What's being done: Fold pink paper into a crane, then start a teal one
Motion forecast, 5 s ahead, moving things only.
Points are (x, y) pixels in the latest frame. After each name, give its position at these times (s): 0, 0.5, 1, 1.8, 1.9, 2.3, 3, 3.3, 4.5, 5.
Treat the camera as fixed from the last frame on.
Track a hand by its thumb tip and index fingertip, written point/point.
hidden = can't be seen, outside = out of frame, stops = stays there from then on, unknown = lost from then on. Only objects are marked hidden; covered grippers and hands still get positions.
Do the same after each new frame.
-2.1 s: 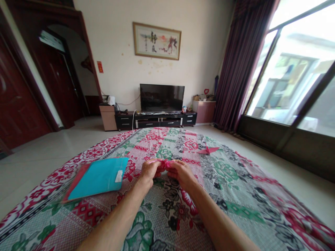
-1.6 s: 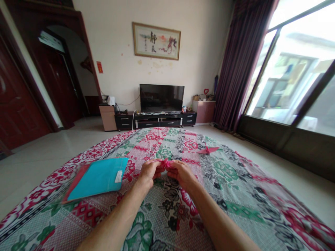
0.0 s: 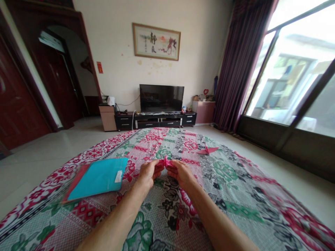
pink paper crane: (166, 162) (166, 162) (165, 162) (165, 162) (165, 162) (165, 163) (162, 164) (161, 167) stops
right hand: (171, 161)/(171, 162) (171, 161)/(171, 161) (171, 161)/(171, 161) (171, 161)/(172, 160) (171, 161)/(172, 160) (171, 160)/(173, 160) (177, 155)/(170, 157) (167, 166)/(165, 160) (164, 170)/(161, 165) (161, 168)/(161, 167)

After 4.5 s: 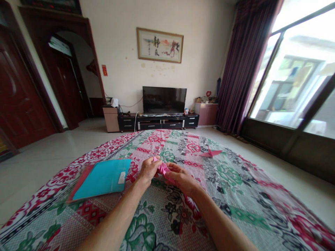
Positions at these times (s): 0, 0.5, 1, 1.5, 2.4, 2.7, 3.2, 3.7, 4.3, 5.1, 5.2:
pink paper crane: (163, 169) (164, 169) (165, 169) (170, 162) (168, 165) (168, 166) (169, 166) (169, 166) (171, 163) (171, 166) (171, 166)
left hand: (163, 160)/(161, 157) (162, 163)/(162, 159) (163, 161)/(163, 160) (169, 164)/(169, 162) (166, 163)/(166, 164) (166, 163)/(166, 164) (167, 164)/(168, 164) (167, 164)/(169, 165) (167, 163)/(168, 165) (169, 166)/(171, 165) (169, 166)/(171, 165)
right hand: (167, 173)/(164, 167) (164, 170)/(164, 169) (167, 167)/(166, 169) (171, 164)/(169, 163) (173, 163)/(173, 163) (174, 162)/(174, 163) (172, 164)/(172, 164) (171, 165)/(170, 164) (172, 164)/(171, 166) (171, 169)/(167, 164) (170, 169)/(167, 164)

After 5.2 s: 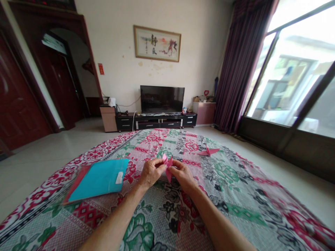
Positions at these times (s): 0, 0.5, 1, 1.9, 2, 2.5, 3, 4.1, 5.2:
right hand: (168, 168)/(165, 163) (170, 163)/(167, 164) (168, 167)/(166, 164) (170, 166)/(168, 161) (170, 165)/(168, 161) (170, 166)/(168, 163) (170, 166)/(168, 162) (170, 165)/(168, 166) (168, 168)/(167, 171)

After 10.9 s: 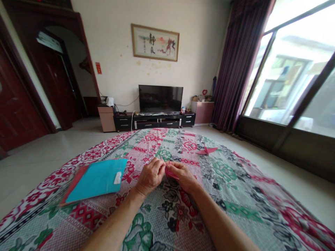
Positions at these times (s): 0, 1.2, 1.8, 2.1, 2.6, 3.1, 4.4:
left hand: (163, 165)/(165, 167) (165, 166)/(168, 168) (165, 166)/(168, 167) (164, 168)/(164, 158) (165, 165)/(165, 154) (165, 165)/(167, 165) (165, 166)/(169, 164)

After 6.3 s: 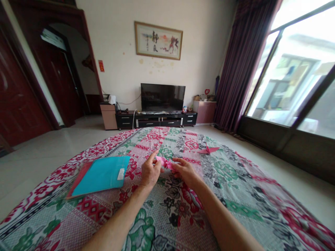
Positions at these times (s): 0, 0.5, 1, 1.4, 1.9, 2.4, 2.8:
left hand: (159, 161)/(158, 150) (161, 165)/(165, 163) (161, 165)/(165, 163) (160, 164)/(165, 164) (161, 168)/(165, 164) (161, 165)/(164, 164) (160, 165)/(164, 166)
right hand: (171, 163)/(171, 160) (175, 164)/(175, 163) (176, 164)/(173, 165) (177, 164)/(173, 164) (176, 169)/(170, 165) (177, 166)/(171, 165) (177, 166)/(171, 165)

